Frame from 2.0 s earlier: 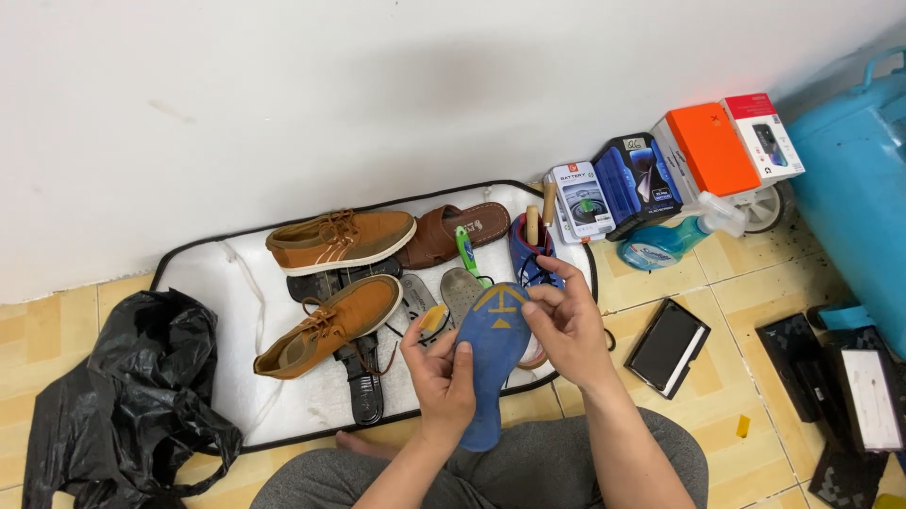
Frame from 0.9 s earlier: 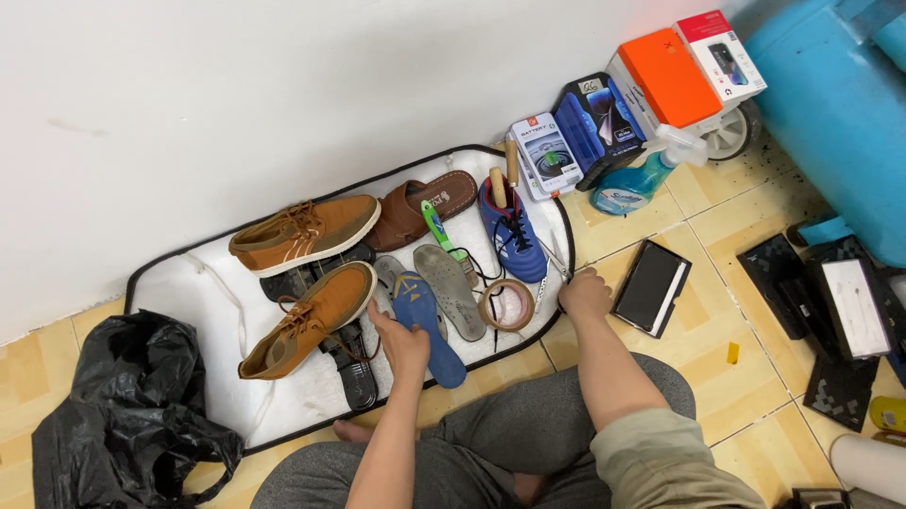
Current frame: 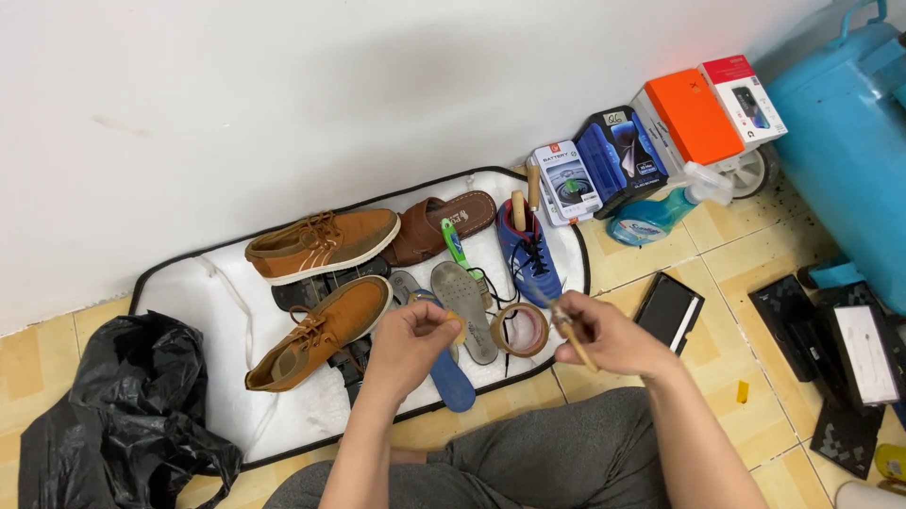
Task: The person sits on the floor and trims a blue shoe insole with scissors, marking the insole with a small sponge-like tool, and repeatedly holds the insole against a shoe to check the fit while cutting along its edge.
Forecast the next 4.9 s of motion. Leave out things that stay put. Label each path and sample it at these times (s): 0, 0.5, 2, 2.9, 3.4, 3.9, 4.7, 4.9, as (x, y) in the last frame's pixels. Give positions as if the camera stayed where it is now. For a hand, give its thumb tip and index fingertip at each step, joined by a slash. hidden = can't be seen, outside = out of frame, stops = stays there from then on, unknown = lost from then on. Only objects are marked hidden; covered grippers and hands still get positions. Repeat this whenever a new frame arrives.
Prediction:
scissors with tan handles: (562, 324) (495, 313) (481, 330) (481, 340) stops
piece of yellow-brown tape: (456, 327) (460, 327) (432, 321) (432, 327) stops
left hand: (459, 328)/(455, 327) (460, 340)/(458, 347) (428, 323)/(425, 315) (427, 330)/(427, 323) stops
right hand: (551, 355)/(553, 324) (472, 339)/(481, 316) (476, 376)/(498, 352) (474, 383)/(497, 365) stops

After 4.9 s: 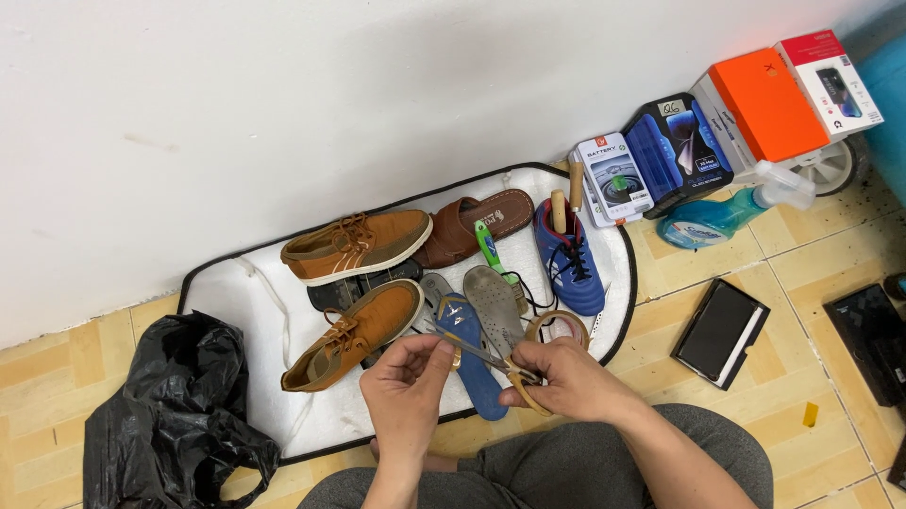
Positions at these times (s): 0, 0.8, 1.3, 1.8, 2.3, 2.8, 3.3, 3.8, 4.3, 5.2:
scissors with tan handles: (505, 366) (505, 363) (506, 329) (504, 332) (505, 333) (516, 327) (635, 291) (615, 298) stops
piece of yellow-brown tape: (453, 351) (454, 354) (436, 326) (415, 294) (414, 290) (412, 288) (390, 285) (434, 314) (441, 316) (445, 316)
thin sliver of tape: hidden hidden hidden hidden hidden (457, 327) (451, 328) hidden hidden (469, 350)
left hand: (448, 351)/(446, 344) (449, 350)/(448, 344) (432, 331)/(374, 288) (442, 327)/(418, 297) (442, 328)/(416, 293) (443, 330)/(407, 288) (443, 334)/(386, 285) (444, 343)/(430, 303) (457, 349)/(437, 307) (463, 349)/(439, 306)
right hand: (500, 404)/(529, 391) (499, 391)/(521, 387) (532, 344)/(542, 331) (533, 342)/(544, 332) (533, 342)/(541, 335) (539, 332)/(549, 323) (626, 303)/(647, 313) (641, 308)/(648, 313) (476, 352)/(456, 335) (474, 349)/(478, 350)

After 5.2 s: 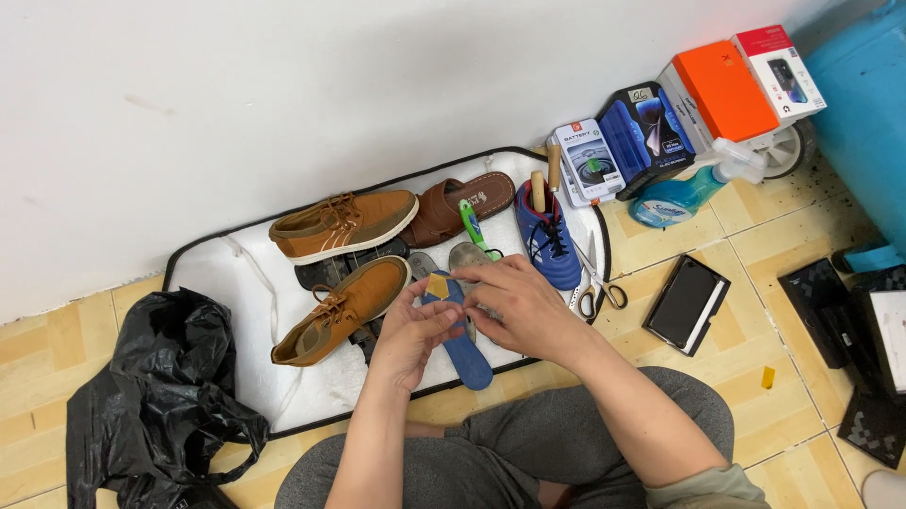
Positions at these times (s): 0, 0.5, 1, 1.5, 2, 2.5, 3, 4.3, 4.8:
blue insole: (460, 342) (457, 326) (459, 326) (469, 312) (469, 309) (482, 311) stops
piece of yellow-brown tape: (437, 286) (418, 289) (399, 291) (381, 294) (399, 283) (416, 287) (420, 290) stops
thin sliver of tape: (462, 314) hidden hidden hidden (472, 295) (475, 304) (475, 309) (472, 310) hidden
left hand: (456, 314)/(431, 278) (439, 309)/(400, 270) (456, 318)/(420, 288) (450, 307)/(368, 295) (462, 303)/(388, 284) (471, 323)/(412, 293) (473, 327)/(416, 297) (472, 336)/(418, 298) (472, 336)/(418, 299)
right hand: (468, 309)/(471, 310) (483, 301)/(487, 300) (494, 291)/(497, 288) (493, 288)/(493, 289) (477, 294)/(477, 299) (484, 308)/(483, 311) (482, 312)/(483, 314) stops

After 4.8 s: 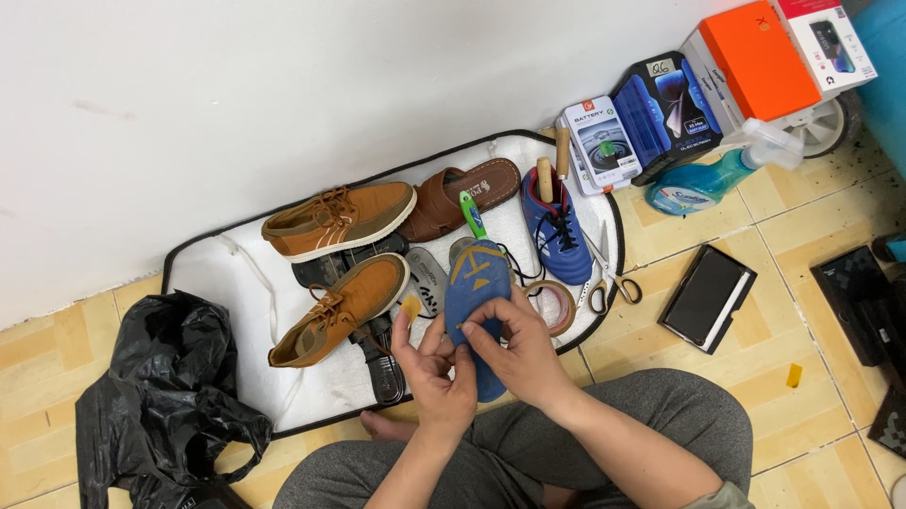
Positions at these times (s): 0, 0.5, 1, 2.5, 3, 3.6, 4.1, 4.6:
blue insole: (478, 320) (477, 319) (479, 320) (480, 320) (474, 326) (459, 351) (454, 384) (440, 418)
piece of yellow-brown tape: (411, 305) (411, 308) (414, 310) (412, 308) (400, 302) (397, 292) (403, 298) (415, 310)
left hand: (464, 351)/(405, 312) (465, 350)/(407, 315) (466, 351)/(410, 317) (469, 352)/(407, 313) (455, 331)/(396, 305) (445, 328)/(387, 291) (444, 353)/(395, 297) (436, 374)/(409, 306)
right hand: (468, 333)/(470, 331) (467, 333)/(469, 331) (467, 334)/(471, 335) (478, 324)/(489, 315) (484, 321)/(485, 318) (605, 258)/(628, 245) (601, 294)/(630, 288) (608, 313)/(615, 322)

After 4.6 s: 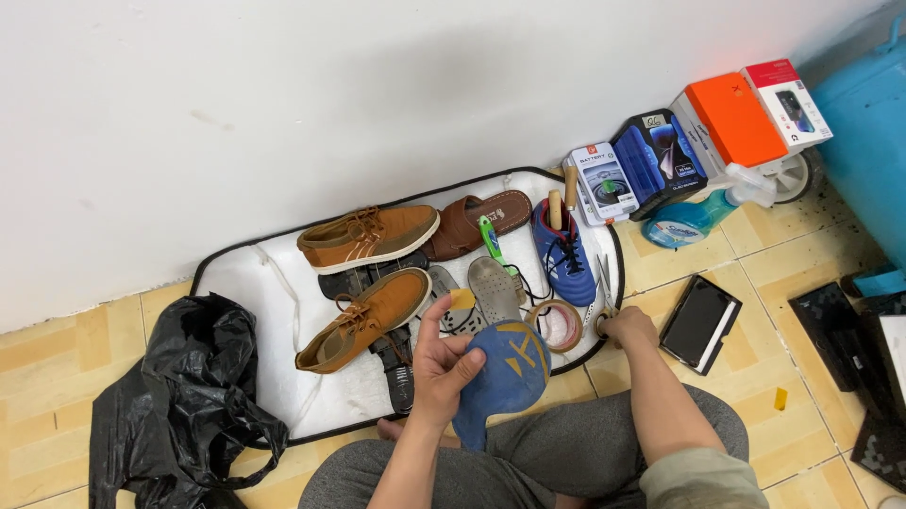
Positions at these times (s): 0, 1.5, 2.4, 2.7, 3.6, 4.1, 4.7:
blue insole: (494, 382) (500, 322) (471, 312) stops
scissors with tan handles: (609, 307) (597, 266) (568, 271) (562, 268) (497, 327) stops
piece of yellow-brown tape: (462, 298) hidden (506, 309) (479, 306) (449, 305) stops
left hand: (481, 352)/(454, 297) (478, 326)/(467, 291) (502, 311)/(502, 312) (479, 309)/(482, 313) (449, 316)/(451, 314) stops
right hand: (607, 329)/(612, 338) (552, 294)/(568, 278) (523, 311)/(536, 296) (526, 310)/(540, 289) (490, 374)/(508, 353) (493, 370)/(511, 357) (491, 369)/(513, 359)

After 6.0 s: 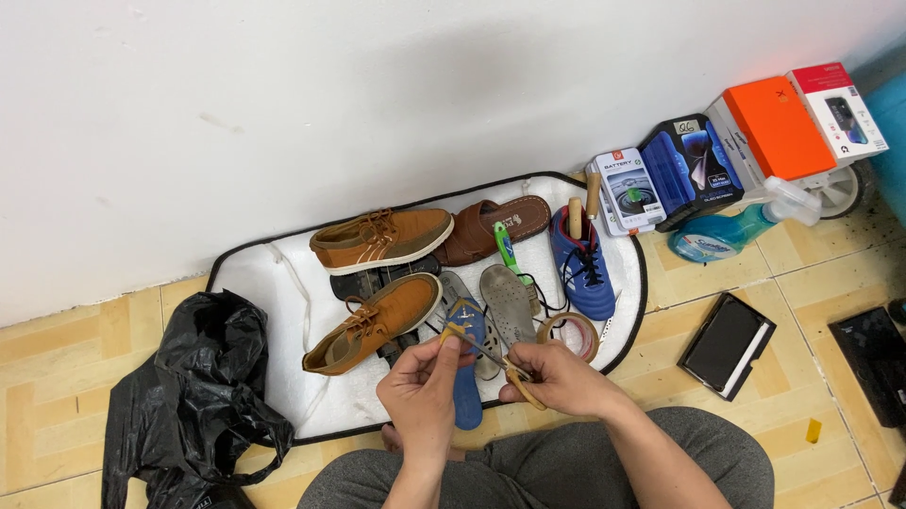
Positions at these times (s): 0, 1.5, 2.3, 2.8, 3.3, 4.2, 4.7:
scissors with tan handles: (505, 362) (501, 338) (501, 347) (626, 276) (634, 304) stops
piece of yellow-brown tape: (452, 332) (366, 314) (416, 309) (400, 305) (404, 299) (426, 300) (395, 302)
thin sliver of tape: hidden hidden hidden (451, 341) (454, 339) (468, 354) hidden
left hand: (452, 345)/(454, 342) (420, 342)/(367, 316) (433, 344)/(414, 312) (438, 345)/(395, 309) (446, 347)/(398, 304) (456, 361)/(418, 304) (440, 340)/(388, 306)
right hand: (499, 397)/(520, 391) (520, 357)/(537, 338) (529, 358)/(542, 343) (611, 281)/(640, 290) (628, 325)/(633, 331) (471, 358)/(467, 353) (510, 330)/(510, 330)

